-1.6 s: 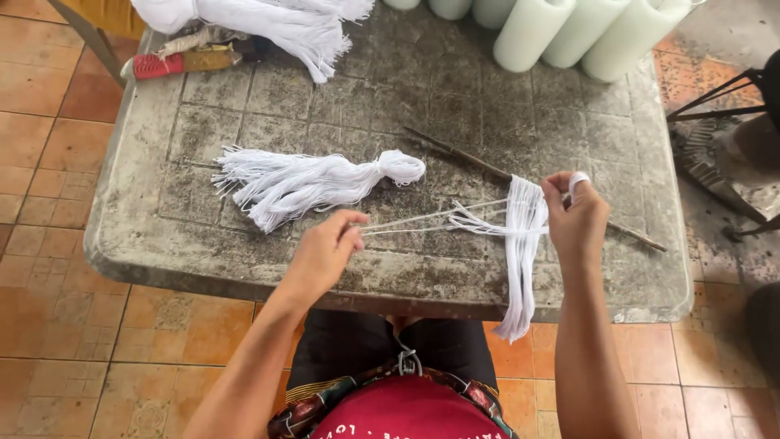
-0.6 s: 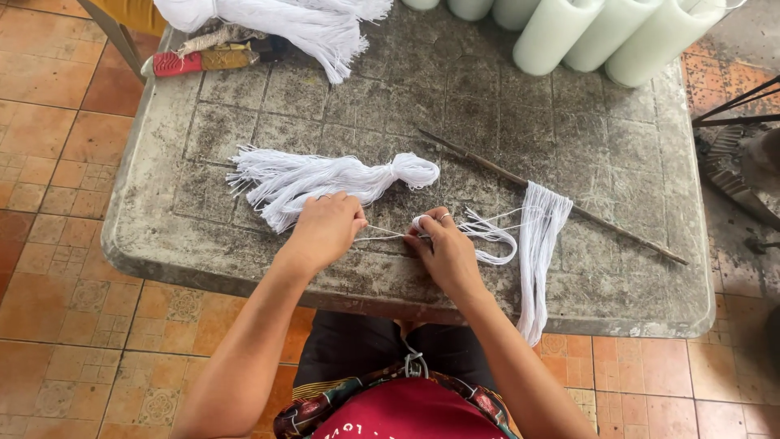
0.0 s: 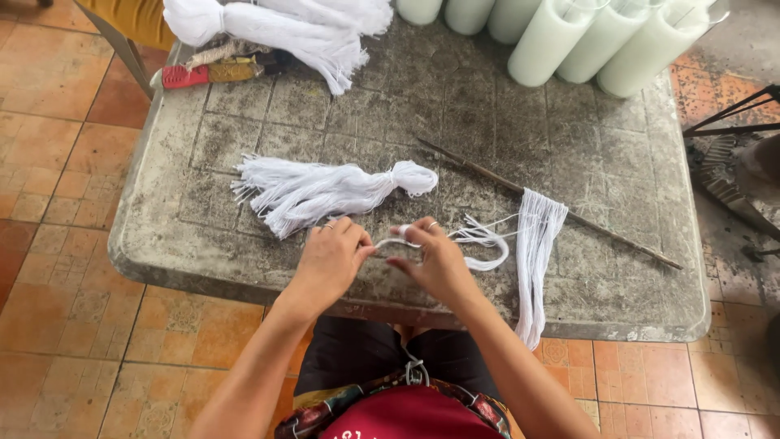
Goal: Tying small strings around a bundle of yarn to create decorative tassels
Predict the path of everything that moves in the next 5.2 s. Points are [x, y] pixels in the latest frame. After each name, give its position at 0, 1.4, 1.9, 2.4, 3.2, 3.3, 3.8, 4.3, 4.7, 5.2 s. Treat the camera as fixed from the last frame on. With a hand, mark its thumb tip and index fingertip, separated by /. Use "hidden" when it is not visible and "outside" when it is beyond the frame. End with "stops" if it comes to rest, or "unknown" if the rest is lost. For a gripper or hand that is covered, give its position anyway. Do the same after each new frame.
small hank of white strings: [487, 263] [567, 239] [455, 221] [454, 258] [472, 266] [471, 268] [468, 270] [460, 273] [462, 274] [469, 257]
thin white string: [390, 241] [455, 212] [421, 229] [413, 242] [453, 231] [451, 232] [449, 231] [438, 240] [435, 236] [447, 233]
left hand: [376, 249]/[364, 249] [356, 209]/[351, 212] [416, 232]/[415, 233] [427, 243]/[430, 238] [443, 234]/[442, 235] [440, 231]/[441, 231] [443, 235]/[444, 238] [431, 230]/[429, 235] [427, 227]/[426, 234] [438, 238]/[432, 242]
right hand: [390, 257]/[400, 247] [633, 196]/[624, 211] [423, 238]/[425, 231] [435, 248]/[436, 250] [449, 237]/[457, 235] [447, 240]/[455, 239] [458, 232]/[453, 239] [457, 232]/[449, 244] [451, 235]/[452, 239] [459, 232]/[428, 225]

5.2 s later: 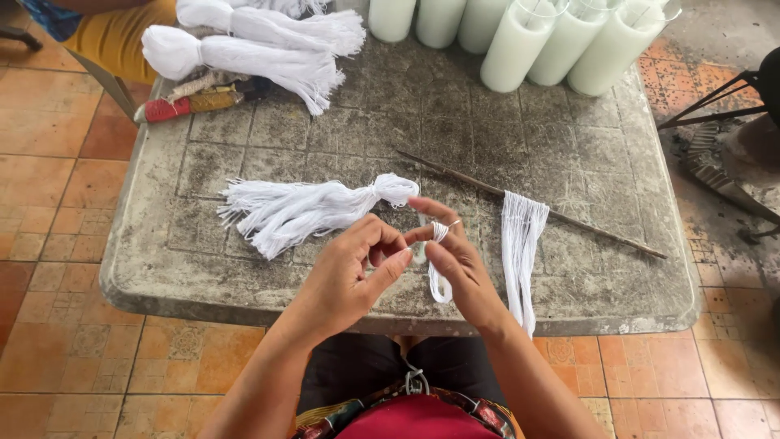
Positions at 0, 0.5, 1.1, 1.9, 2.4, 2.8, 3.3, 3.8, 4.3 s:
small hank of white strings: [440, 271] [428, 279] [438, 261] [449, 253] [445, 261] [436, 281] stops
thin white string: [417, 249] [396, 247] [413, 274] [433, 263] [435, 259] [438, 256] [440, 258] [423, 266] [421, 267]
left hand: [407, 254]/[403, 259] [374, 233]/[379, 242] [406, 263]/[404, 268] [430, 262]/[423, 264] [427, 270]/[421, 278] [421, 269]/[418, 273] [424, 267]/[422, 267] [403, 257]/[404, 262] [408, 271]/[401, 260]
right hand: [427, 247]/[400, 241] [416, 262]/[408, 273] [416, 270]/[414, 254] [477, 225]/[449, 204] [479, 231]/[446, 206] [445, 259]/[434, 217] [433, 269]/[436, 222] [422, 287]/[417, 239] [435, 278]/[428, 226]

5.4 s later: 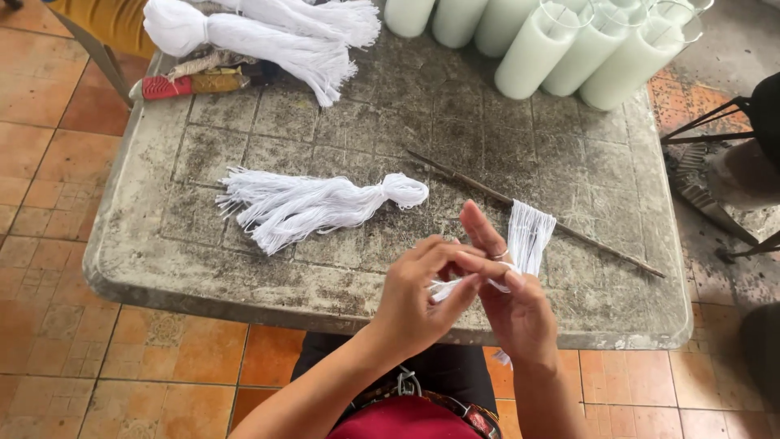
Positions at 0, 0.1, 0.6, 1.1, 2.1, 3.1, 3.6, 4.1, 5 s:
small hank of white strings: [457, 285] [465, 282] [472, 282] [473, 263] [452, 218] [528, 304] [500, 265] [478, 257] [474, 266]
thin white string: hidden hidden hidden hidden hidden [449, 258] [478, 250] [434, 246] [431, 252]
left hand: [480, 277]/[480, 266] [484, 279]/[489, 269] [466, 278]/[458, 262] [441, 276]/[441, 301] [397, 191]/[394, 189] [379, 184]/[387, 181] [446, 266]/[465, 247] [372, 260]/[370, 255] [429, 256]/[440, 233]
right hand: [511, 272]/[462, 254] [501, 275]/[454, 261] [472, 288]/[428, 289] [540, 238]/[501, 207] [409, 192]/[408, 178] [562, 352]/[577, 341] [517, 226]/[529, 203] [460, 258]/[459, 239] [424, 256]/[424, 247]

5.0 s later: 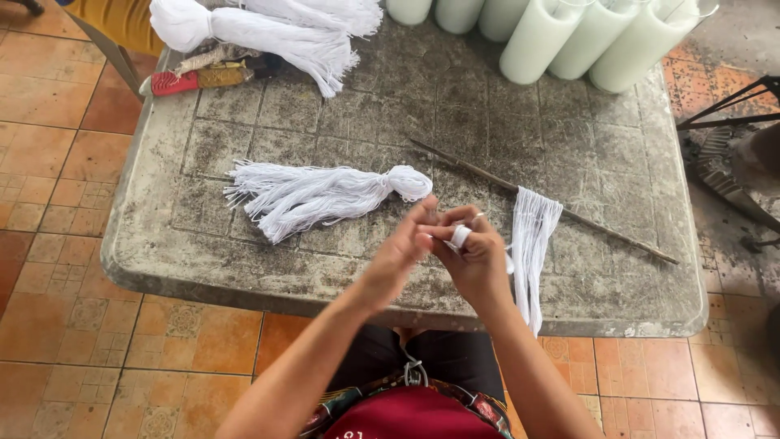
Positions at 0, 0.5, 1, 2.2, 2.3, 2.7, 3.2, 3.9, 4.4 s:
small hank of white strings: [475, 245] [523, 254] [470, 233] [465, 275] [465, 276] [471, 270] [457, 275] [456, 282] [458, 269]
thin white string: [431, 232] [438, 239] [449, 267] [416, 259] [418, 260] [449, 249] [451, 245] [432, 241] [431, 247]
left hand: [427, 234]/[441, 212] [384, 231]/[386, 235] [425, 280]/[436, 282] [429, 254]/[434, 247] [435, 251]/[441, 245] [444, 273]/[430, 283] [442, 246]/[444, 242] [415, 234]/[420, 243] [418, 237]/[421, 250]
right hand: [425, 237]/[425, 228] [500, 220]/[507, 217] [430, 250]/[424, 224] [443, 259]/[444, 249] [439, 256]/[439, 248] [446, 241]/[453, 236] [445, 253]/[451, 249] [455, 241]/[445, 245] [439, 249]/[432, 232]

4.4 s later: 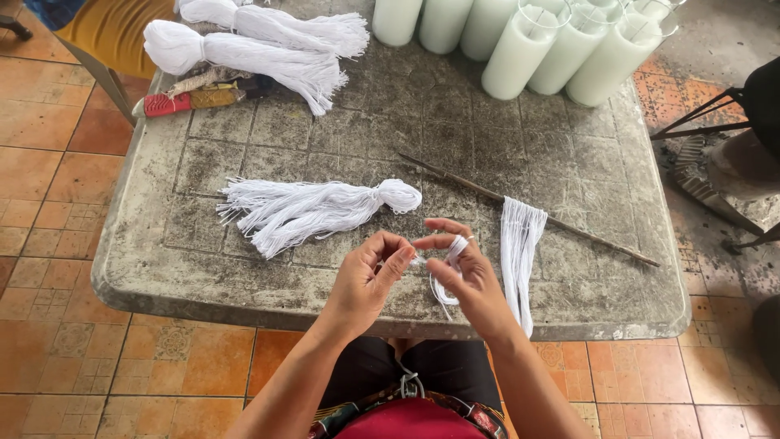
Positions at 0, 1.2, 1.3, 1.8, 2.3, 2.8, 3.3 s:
small hank of white strings: [445, 280] [452, 278] [452, 280] [448, 277] [476, 259] [467, 260] [523, 247]
thin white string: [418, 260] [434, 262] [434, 266] [435, 262] [435, 292] hidden hidden
left hand: [406, 251]/[409, 263] [431, 271]/[429, 285] [433, 272]/[433, 287] [432, 245]/[425, 235] [433, 275]/[434, 289] [442, 275]/[445, 279] [388, 207]/[386, 201]
right hand: [426, 261]/[419, 245] [437, 245]/[435, 248] [436, 246]/[434, 248] [472, 246]/[465, 268] [526, 220]/[492, 193] [501, 227]/[466, 206] [636, 222]/[623, 240]

